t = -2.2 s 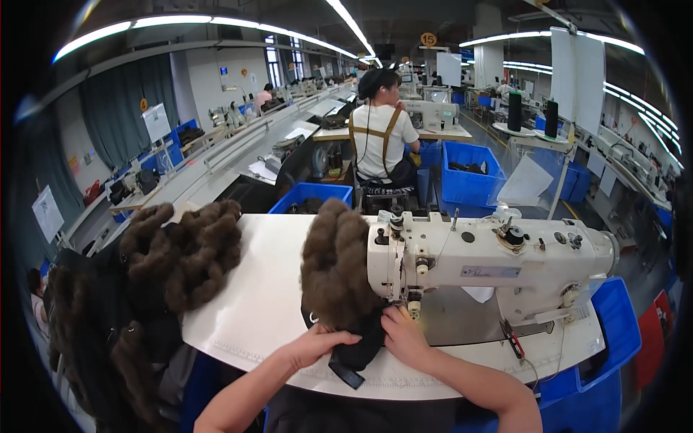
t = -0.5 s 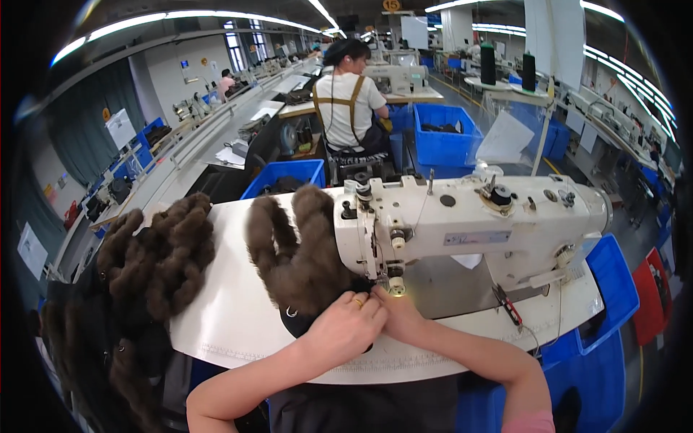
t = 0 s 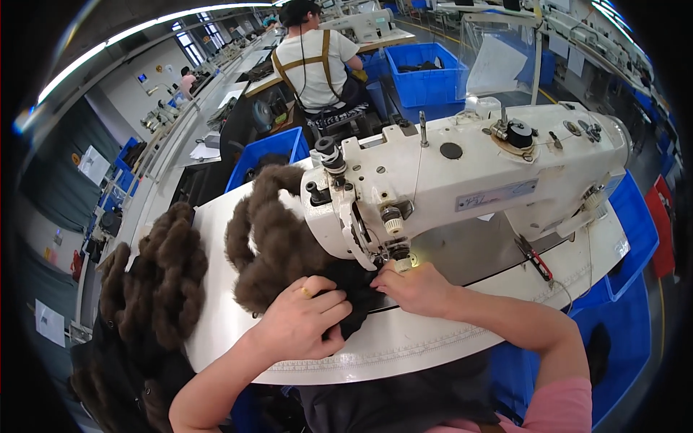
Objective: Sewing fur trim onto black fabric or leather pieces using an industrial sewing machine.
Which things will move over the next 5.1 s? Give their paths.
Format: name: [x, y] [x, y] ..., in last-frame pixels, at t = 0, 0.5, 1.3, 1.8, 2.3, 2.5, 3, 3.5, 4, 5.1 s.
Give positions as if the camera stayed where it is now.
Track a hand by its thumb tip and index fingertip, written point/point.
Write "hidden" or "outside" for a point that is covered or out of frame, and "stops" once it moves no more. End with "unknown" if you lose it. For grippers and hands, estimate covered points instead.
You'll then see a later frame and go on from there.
black fabric bag with brown fur trim and handles: [292, 265] [293, 259] [292, 257] [289, 255] [273, 288] [259, 290] [255, 284] [265, 262] [272, 257] [272, 254]
left hand: [331, 328]/[347, 309] [322, 331]/[327, 318] [334, 321]/[343, 311] [362, 316]/[365, 291] [358, 324]/[357, 316] [365, 309]/[347, 309] [353, 285]/[342, 285] [349, 275]/[352, 266] [345, 283]/[352, 275] [350, 285]/[358, 276]
right hand: [381, 292]/[379, 286] [390, 302]/[382, 297] [370, 291]/[370, 287] [373, 290]/[368, 280] [393, 298]/[389, 290] [406, 282]/[395, 274] [394, 300]/[382, 291] [386, 300]/[374, 293] [375, 291]/[374, 280] [380, 288]/[388, 282]

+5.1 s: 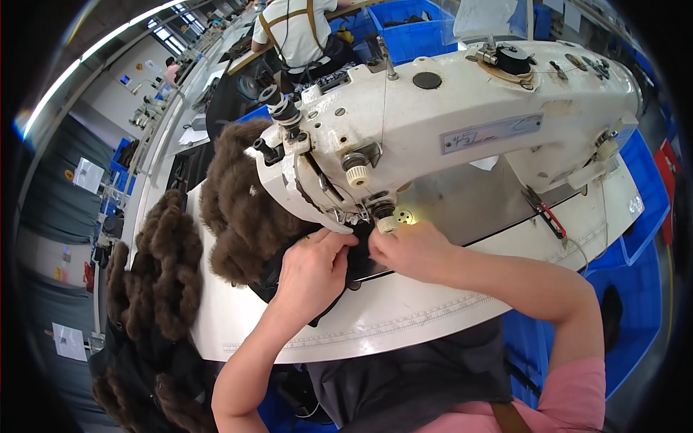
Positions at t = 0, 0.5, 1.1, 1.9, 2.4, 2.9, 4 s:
black fabric bag with brown fur trim and handles: [258, 227] [250, 233] [241, 247] [237, 240] [235, 243] [237, 241] [230, 246]
left hand: [342, 252]/[350, 241] [359, 264]/[352, 251] [350, 269]/[338, 266] [349, 262]/[339, 245] [341, 252]/[334, 243] [345, 249]/[339, 244] [347, 263]/[352, 246]
right hand: [377, 252]/[385, 245] [381, 258]/[386, 250] [383, 264]/[377, 257] [378, 266]/[376, 256] [380, 269]/[374, 262] [381, 275]/[365, 259] [372, 282]/[370, 267]

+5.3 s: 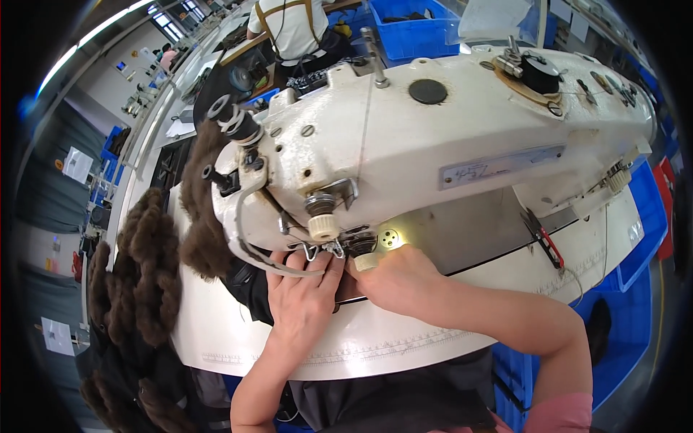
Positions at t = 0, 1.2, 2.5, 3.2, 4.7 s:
black fabric bag with brown fur trim and handles: [214, 247] [220, 264] [264, 237] [262, 223] [280, 204]
left hand: [331, 279]/[334, 255] [358, 292]/[359, 277] [367, 290]/[372, 265] [329, 339]/[333, 326] [297, 259]/[279, 246]
right hand: [371, 281]/[360, 266] [396, 273]/[379, 255] [408, 267]/[413, 267] [360, 267]/[353, 255] [375, 271]/[376, 253]

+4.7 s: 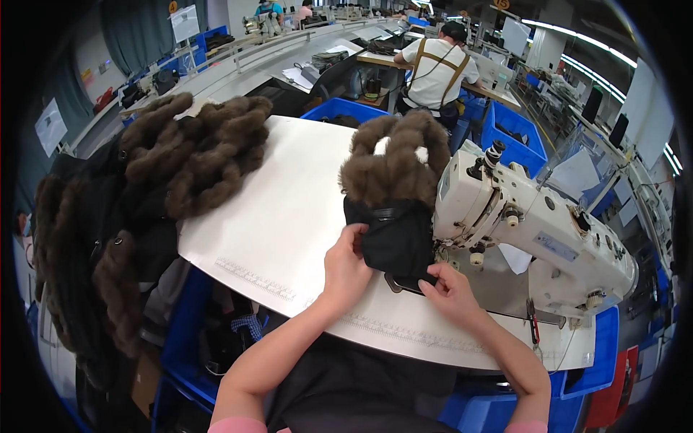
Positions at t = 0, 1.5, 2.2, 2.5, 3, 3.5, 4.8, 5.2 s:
black fabric bag with brown fur trim and handles: [392, 197] [376, 223] [376, 203] [383, 188] [373, 212] [372, 210] [343, 197] [347, 191]
left hand: [377, 242]/[367, 224] [362, 270]/[384, 253] [367, 260]/[359, 252] [374, 240]/[375, 222] [340, 260]/[367, 243] [343, 254]/[366, 242] [383, 270]/[384, 265] [389, 266]/[397, 259]
right hand: [421, 286]/[428, 275] [409, 307]/[418, 297] [404, 302]/[411, 290] [403, 307]/[410, 290] [413, 318]/[420, 314] [410, 298]/[408, 285] [408, 303]/[408, 297] [404, 299]/[399, 288]

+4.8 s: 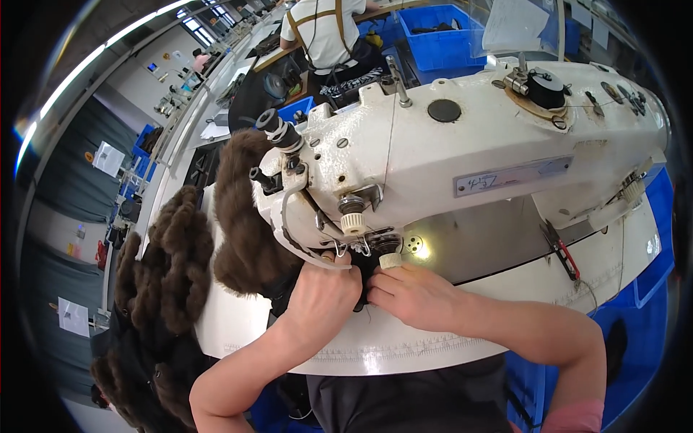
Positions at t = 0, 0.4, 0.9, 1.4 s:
left hand: [345, 287]/[342, 283] [349, 280]/[351, 269] [362, 282]/[365, 270] [348, 303]/[353, 285]
right hand: [389, 306]/[385, 300] [385, 303]/[373, 295] [384, 310]/[374, 304] [378, 331]/[370, 324]

